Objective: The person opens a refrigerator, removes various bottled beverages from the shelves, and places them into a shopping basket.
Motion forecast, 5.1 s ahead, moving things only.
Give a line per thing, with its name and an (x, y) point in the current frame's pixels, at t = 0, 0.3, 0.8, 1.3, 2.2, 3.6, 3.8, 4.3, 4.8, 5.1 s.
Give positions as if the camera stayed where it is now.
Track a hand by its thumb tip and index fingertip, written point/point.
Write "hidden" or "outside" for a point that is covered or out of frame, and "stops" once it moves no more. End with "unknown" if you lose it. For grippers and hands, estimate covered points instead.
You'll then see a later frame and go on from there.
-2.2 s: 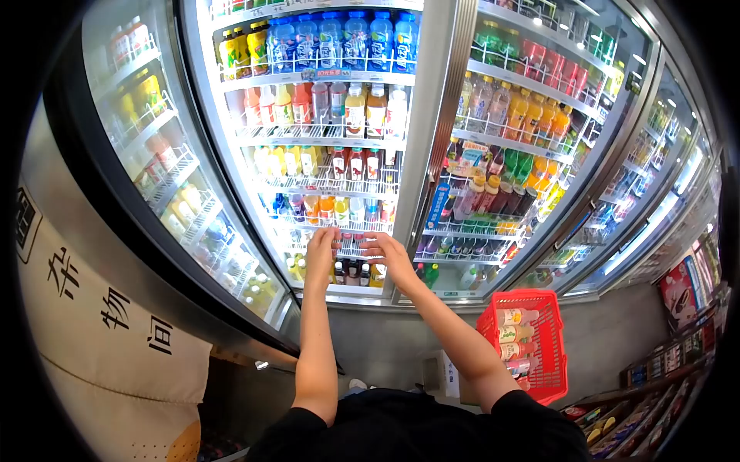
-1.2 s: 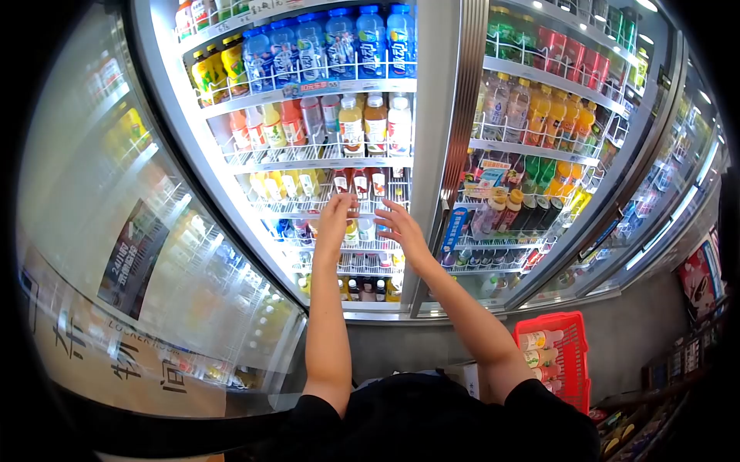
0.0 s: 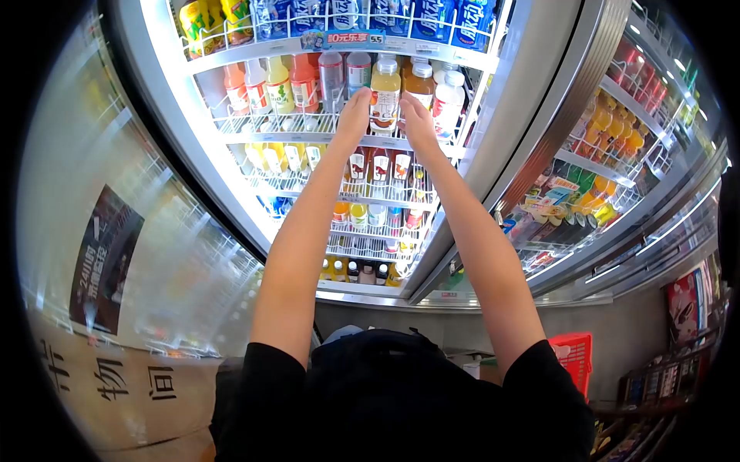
pale yellow tea bottle with white and orange label: (385, 96) (387, 99) (385, 88) (375, 127) (445, 251) (553, 404) (566, 415) (553, 424) (540, 423) (547, 425)
left hand: (365, 90)/(373, 92) (367, 87)/(377, 98) (373, 106)/(366, 82) (367, 140)/(351, 113) (440, 278)/(433, 238) (544, 421)/(553, 400) (559, 428)/(567, 410) (547, 429)/(545, 424) stops
right hand: (404, 101)/(402, 96) (395, 102)/(398, 96) (405, 109)/(398, 99) (388, 152)/(394, 120) (458, 295)/(476, 251) (544, 429)/(565, 411) (556, 432)/(572, 420) (548, 432)/(556, 430) (534, 423)/(534, 423) (545, 429)/(550, 424)

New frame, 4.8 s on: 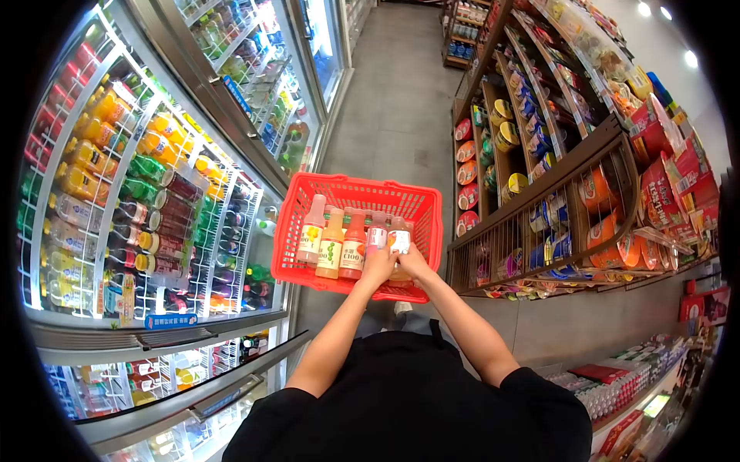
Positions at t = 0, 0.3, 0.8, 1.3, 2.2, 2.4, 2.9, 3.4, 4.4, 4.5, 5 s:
glass refrigerator door: (162, 410) (162, 410) (162, 410) (162, 410) (162, 410) hidden outside hidden hidden hidden hidden
left hand: (397, 252)/(390, 253) (393, 260)/(390, 256) (353, 259)/(357, 251) (331, 336)/(334, 327) (156, 392)/(157, 383) (135, 372)/(154, 363) (136, 367)/(155, 378) (150, 382)/(170, 392) outside outside outside
right hand: (394, 255)/(400, 246) (396, 257)/(396, 243) (395, 250)/(387, 237) (356, 312)/(338, 303) (193, 372)/(187, 370) (182, 371)/(178, 369) (186, 385)/(182, 383) (215, 379)/(210, 377) outside outside outside

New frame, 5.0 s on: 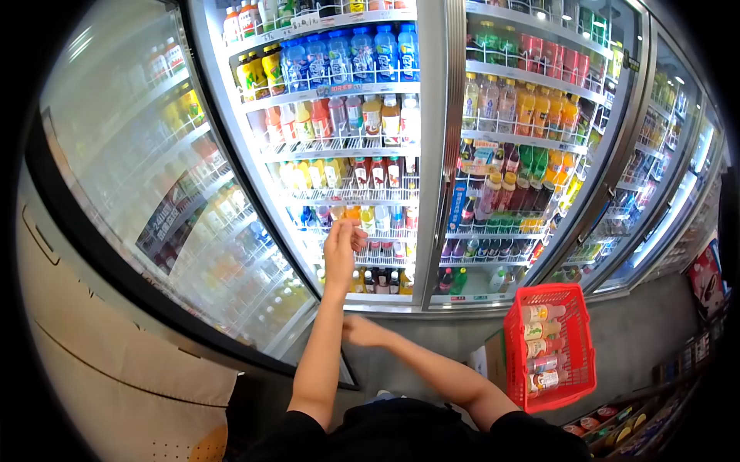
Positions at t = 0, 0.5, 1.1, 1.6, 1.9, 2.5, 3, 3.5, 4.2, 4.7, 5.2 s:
glass refrigerator door: (168, 208) (218, 226) stops
amber tea bottle with white and yellow label: (391, 120) (391, 120) (391, 120) (391, 120) (391, 120) (390, 120) (388, 120) (386, 127) (417, 196) (451, 262) (462, 332)
left hand: (346, 222)/(358, 224) (332, 195)/(342, 198) (370, 163)/(375, 165) (372, 135)/(377, 136) (360, 121)/(367, 122) (376, 109)/(380, 114) (383, 125)/(380, 114) (388, 140)/(373, 119) (417, 204)/(406, 184) (442, 265)/(440, 241) (453, 334)/(458, 313)
right hand: (340, 332)/(325, 326) (387, 216)/(384, 206) (403, 174)/(402, 166) (396, 144)/(398, 134) (393, 131)/(399, 120) (395, 124)/(393, 117) (392, 129)/(390, 113) (397, 134)/(394, 118) (420, 216)/(435, 184) (451, 276)/(472, 247) (458, 346)/(484, 325)

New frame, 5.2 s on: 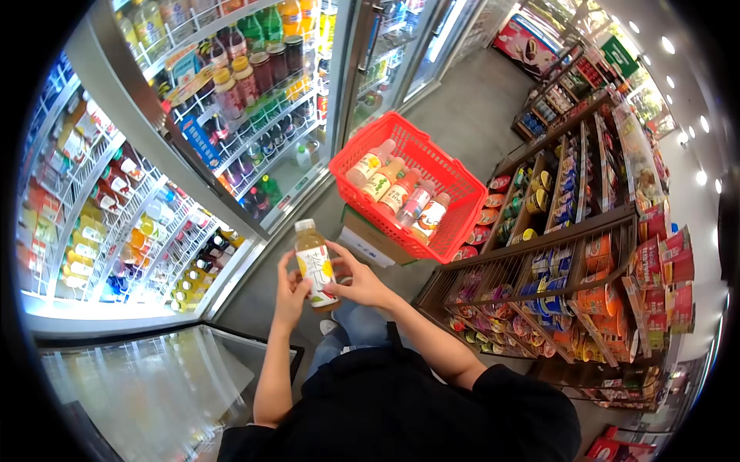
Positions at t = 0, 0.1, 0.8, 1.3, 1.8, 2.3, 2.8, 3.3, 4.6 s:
glass refrigerator door: (156, 393) (156, 393) (156, 393) (156, 393) (156, 393) (156, 393) (156, 393) (156, 393) (49, 220)
amber tea bottle with white and yellow label: (316, 267) (327, 267) (407, 186) (398, 169) (379, 153) (381, 158) (379, 164) stops
left hand: (310, 280)/(293, 253) (321, 280)/(306, 255) (401, 186)/(399, 178) (395, 165)/(390, 161) (371, 153)/(371, 144) (372, 162)/(376, 150) (357, 168)/(358, 161) (274, 240)/(272, 233) (141, 150)/(160, 165)
right hand: (327, 291)/(329, 243) (338, 290)/(341, 244) (415, 204)/(430, 178) (403, 175)/(417, 160) (375, 159)/(396, 147) (379, 163)/(396, 151) (389, 161)/(394, 149) (297, 202)/(285, 202) (196, 163)/(190, 171)

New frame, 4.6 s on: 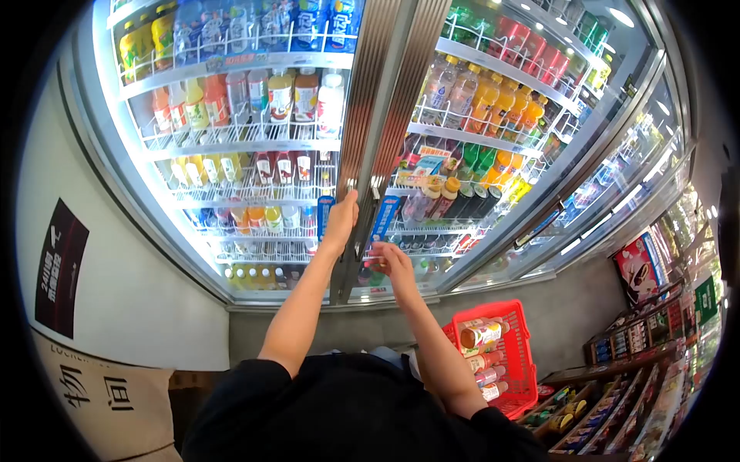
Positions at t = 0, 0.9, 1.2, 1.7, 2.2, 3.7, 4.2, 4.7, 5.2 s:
glass refrigerator door: (231, 144) (206, 196) (189, 217) (75, 241) (71, 226) stops
cloudy white bottle with red and white label: (331, 100) (331, 100) (331, 100) (331, 100) (331, 100) (331, 100) (329, 102) (327, 101) (295, 116)
left hand: (351, 190)/(355, 217) (329, 307)/(338, 332) (300, 396)/(291, 396) (313, 359)/(303, 341) (231, 272)/(238, 267) (280, 127)/(288, 123) (312, 91)/(320, 97) (307, 107)/(315, 99) (288, 141)/(278, 108)
right hand: (386, 248)/(374, 245) (385, 321)/(371, 314) (332, 362)/(319, 347) (288, 424)/(273, 416) (274, 337)/(265, 328) (311, 136)/(330, 116) (326, 120)/(349, 103) (316, 125)/(343, 100) (293, 145)/(307, 114)

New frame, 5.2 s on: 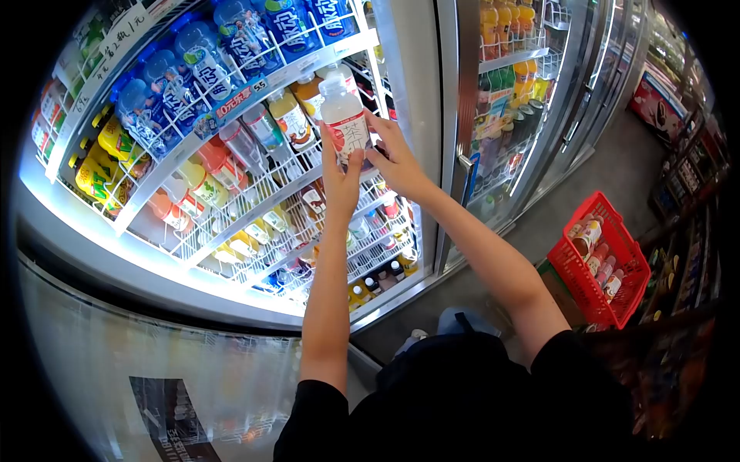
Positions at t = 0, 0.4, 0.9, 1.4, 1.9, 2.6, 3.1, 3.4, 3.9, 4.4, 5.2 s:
glass refrigerator door: (168, 381) (168, 381) (168, 381) (168, 381) (168, 381) (168, 381) (168, 381) (168, 381) (168, 381) (291, 199) (294, 199)
cloudy white bottle with red and white label: (345, 122) (409, 180) (557, 233) (616, 257) (604, 254) stops
left hand: (360, 153)/(322, 124) (429, 205)/(389, 176) (572, 257)/(553, 230) (623, 270)/(620, 249) (612, 257)/(608, 248) (608, 247)/(603, 244) (613, 259)/(610, 252) (600, 270)/(600, 264) (552, 271)/(547, 263) (473, 188)/(465, 193) (436, 166)/(457, 193)
right hand: (369, 154)/(365, 112) (438, 209)/(433, 165) (581, 259)/(587, 226) (629, 274)/(637, 257) (613, 260)/(621, 251) (608, 250)/(614, 248) (607, 261)/(613, 250) (626, 254)/(626, 241) (583, 243)/(569, 241) (539, 194)/(522, 200) (515, 199)/(497, 205)

